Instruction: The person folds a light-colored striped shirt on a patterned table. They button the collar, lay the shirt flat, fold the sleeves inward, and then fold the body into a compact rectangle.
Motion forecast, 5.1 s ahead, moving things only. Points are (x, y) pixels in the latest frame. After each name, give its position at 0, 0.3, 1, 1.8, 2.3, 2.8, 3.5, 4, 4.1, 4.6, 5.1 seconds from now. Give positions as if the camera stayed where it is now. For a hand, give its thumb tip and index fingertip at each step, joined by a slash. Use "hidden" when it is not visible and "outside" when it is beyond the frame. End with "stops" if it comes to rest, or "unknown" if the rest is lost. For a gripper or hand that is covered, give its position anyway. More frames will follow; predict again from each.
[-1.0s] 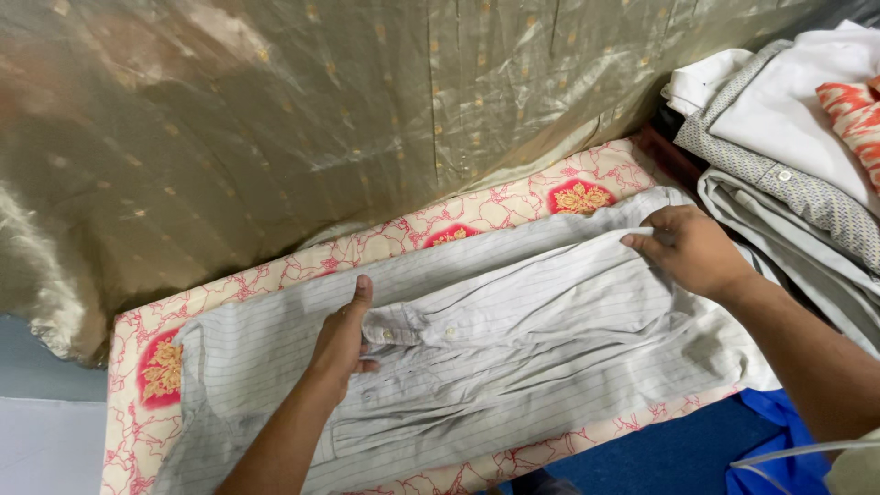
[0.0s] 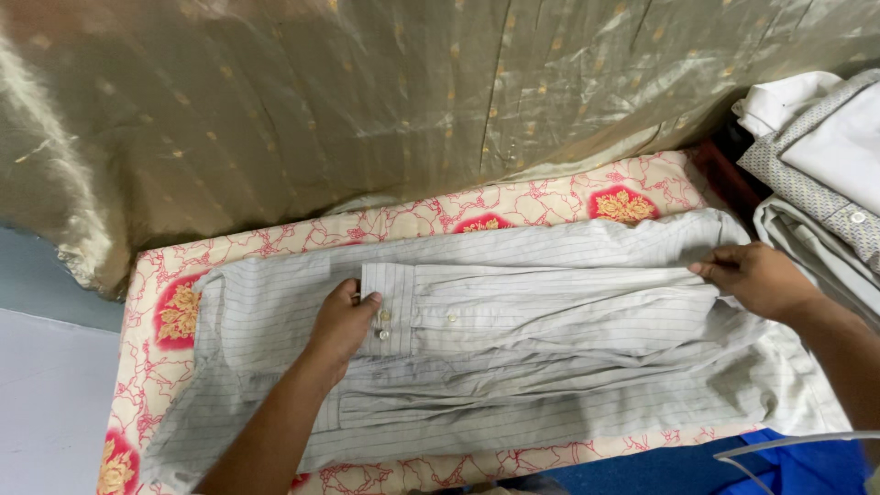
light-colored striped shirt: (488, 341) (488, 338) (508, 339) (515, 326) (499, 328) (499, 328) (481, 338) (476, 329) (473, 331) (471, 326) (477, 312)
left hand: (379, 293)/(380, 290) (371, 289)/(374, 287) (333, 263)/(336, 226) (295, 263)/(285, 242) (292, 328)/(254, 289) (237, 310)/(214, 291) (178, 335)/(166, 333) (208, 380)/(182, 371) (208, 381)/(182, 373) (217, 378)/(192, 372) (227, 360)/(199, 364)
right hand: (694, 273)/(705, 272) (694, 260)/(706, 254) (705, 222)/(676, 191) (680, 200)/(680, 183) (633, 286)/(661, 249) (627, 292)/(654, 258) (493, 335)/(491, 307) (380, 299)/(380, 277) (381, 287)/(384, 278) (386, 286)/(388, 277) (360, 307)/(366, 268)

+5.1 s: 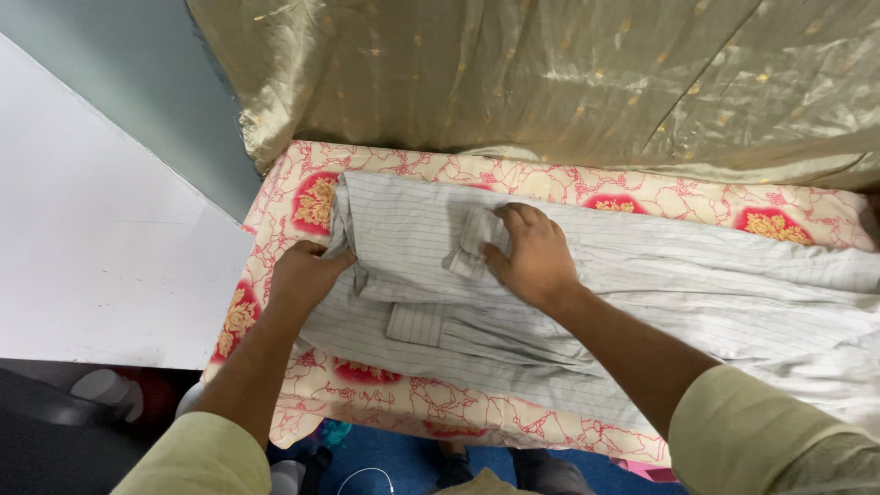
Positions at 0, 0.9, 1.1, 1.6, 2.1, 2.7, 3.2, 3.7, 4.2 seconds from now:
light-colored striped shirt: (584, 296) (595, 314) (603, 321) (608, 317) (604, 317) (705, 336) (699, 345) (692, 362) (680, 359)
left hand: (354, 255)/(325, 252) (391, 228)/(383, 207) (473, 214)/(463, 177) (509, 236)/(489, 166) (432, 234)/(417, 210) (721, 280)/(723, 252) (642, 284)/(647, 265) (709, 236)/(715, 211) (724, 225)/(711, 216)
right hand: (490, 248)/(503, 213) (470, 280)/(508, 241) (488, 269)/(513, 242) (498, 271)/(491, 255) (467, 258)/(477, 252) (705, 285)/(668, 284) (723, 330)/(724, 294) (727, 347)/(731, 322) (748, 386)/(729, 354)

